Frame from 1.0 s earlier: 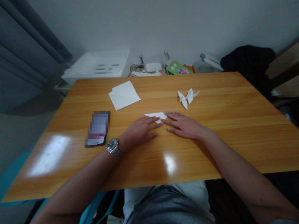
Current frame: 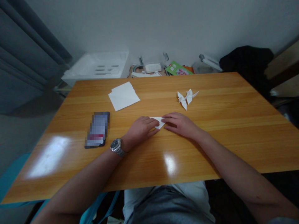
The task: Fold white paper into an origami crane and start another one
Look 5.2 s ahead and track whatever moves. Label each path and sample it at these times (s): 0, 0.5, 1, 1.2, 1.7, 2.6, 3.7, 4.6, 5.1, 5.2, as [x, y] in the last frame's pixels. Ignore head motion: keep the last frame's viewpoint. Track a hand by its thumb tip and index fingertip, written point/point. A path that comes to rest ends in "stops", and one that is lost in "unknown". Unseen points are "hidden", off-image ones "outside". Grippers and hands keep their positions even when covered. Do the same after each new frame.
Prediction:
white paper being folded: [158, 122] [159, 126] [159, 128] [159, 130] [159, 129] [157, 129] [157, 130] [157, 126] [161, 120] [161, 121]
left hand: [159, 130]/[158, 126] [159, 124]/[158, 122] [160, 122]/[158, 123] [160, 122]/[158, 122] [158, 119]/[157, 122] [157, 119]/[156, 122] [158, 121]/[157, 123] [156, 119]/[155, 118] [158, 128]/[160, 118] [158, 130]/[160, 119]
right hand: [165, 126]/[161, 122] [164, 122]/[163, 124] [161, 124]/[162, 127] [161, 125]/[162, 128] [160, 126]/[162, 129] [160, 128]/[161, 129] [163, 123]/[163, 126] [166, 119]/[164, 123] [168, 115]/[167, 119] [168, 116]/[168, 120]

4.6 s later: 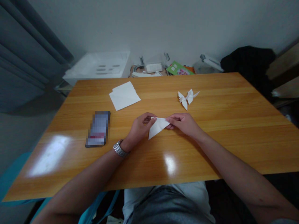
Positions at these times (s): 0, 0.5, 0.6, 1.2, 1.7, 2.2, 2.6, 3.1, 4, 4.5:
white paper being folded: [158, 126] [161, 120] [161, 121] [161, 121] [160, 122] [160, 123] [162, 122] [162, 122] [159, 120] [160, 119]
left hand: [156, 119]/[156, 118] [158, 128]/[160, 118] [158, 130]/[160, 119] [157, 129]/[160, 119] [160, 128]/[160, 117] [163, 129]/[162, 117] [163, 129]/[162, 117] [162, 129]/[162, 116] [156, 124]/[160, 118] [156, 122]/[158, 120]
right hand: [166, 119]/[165, 122] [168, 115]/[168, 119] [169, 116]/[168, 120] [168, 120]/[164, 121] [166, 123]/[162, 119] [166, 123]/[162, 119] [173, 124]/[173, 127] [175, 124]/[177, 129] [165, 124]/[159, 123] [164, 123]/[161, 122]

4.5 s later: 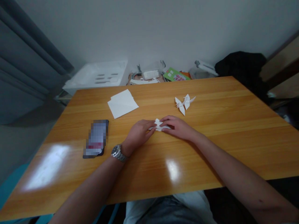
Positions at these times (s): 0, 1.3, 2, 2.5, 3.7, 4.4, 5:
left hand: [155, 129]/[157, 126] [154, 126]/[152, 127] [155, 126]/[155, 127] [155, 127]/[156, 125] [153, 125]/[150, 127] [153, 127]/[154, 127] [154, 126]/[156, 120]

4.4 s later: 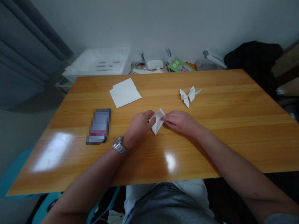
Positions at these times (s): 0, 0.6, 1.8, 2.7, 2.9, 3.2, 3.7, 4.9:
white paper being folded: [158, 121] [160, 121] [159, 119] [161, 123] [162, 122] [162, 122] [163, 121] [167, 111]
left hand: [155, 118]/[155, 118] [156, 117]/[158, 112] [158, 114]/[155, 108] [159, 113]/[157, 115] [158, 113]/[157, 117] [158, 112]/[157, 118] [157, 113]/[156, 115] [159, 114]/[157, 115]
right hand: [164, 123]/[162, 122] [164, 120]/[162, 119] [167, 118]/[161, 118] [164, 119]/[162, 115] [164, 118]/[163, 114] [165, 118]/[163, 114] [166, 115]/[164, 113] [164, 119]/[163, 116]

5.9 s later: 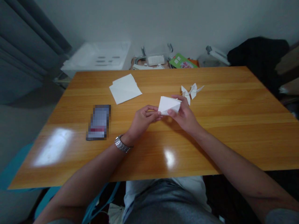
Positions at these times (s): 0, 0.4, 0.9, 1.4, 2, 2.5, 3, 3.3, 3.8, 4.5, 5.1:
white paper being folded: [169, 106] [167, 112] [162, 116] [161, 121] [163, 121] [166, 123] [167, 125] [168, 125] [169, 126] [163, 123] [162, 124]
left hand: [162, 113]/[158, 111] [160, 113]/[157, 111] [157, 109]/[155, 110] [158, 110]/[158, 114] [157, 113]/[157, 115] [158, 114]/[158, 116] [158, 116]/[159, 118] [160, 116]/[159, 119] [164, 116]/[165, 112] [163, 115]/[161, 114] [161, 112]/[159, 115]

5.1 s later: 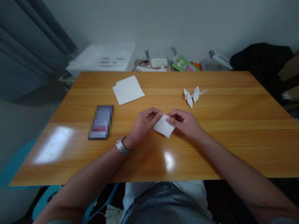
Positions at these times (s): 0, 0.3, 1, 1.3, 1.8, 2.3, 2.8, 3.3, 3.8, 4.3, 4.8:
right hand: [166, 119]/[167, 120] [168, 118]/[168, 118] [168, 118]/[167, 118] [168, 117]/[167, 118] [167, 119]/[165, 118] [167, 119]/[165, 120] [169, 117]/[166, 118] [171, 112]/[168, 112] [166, 118]/[166, 120] [168, 116]/[169, 119] [170, 114]/[171, 115]

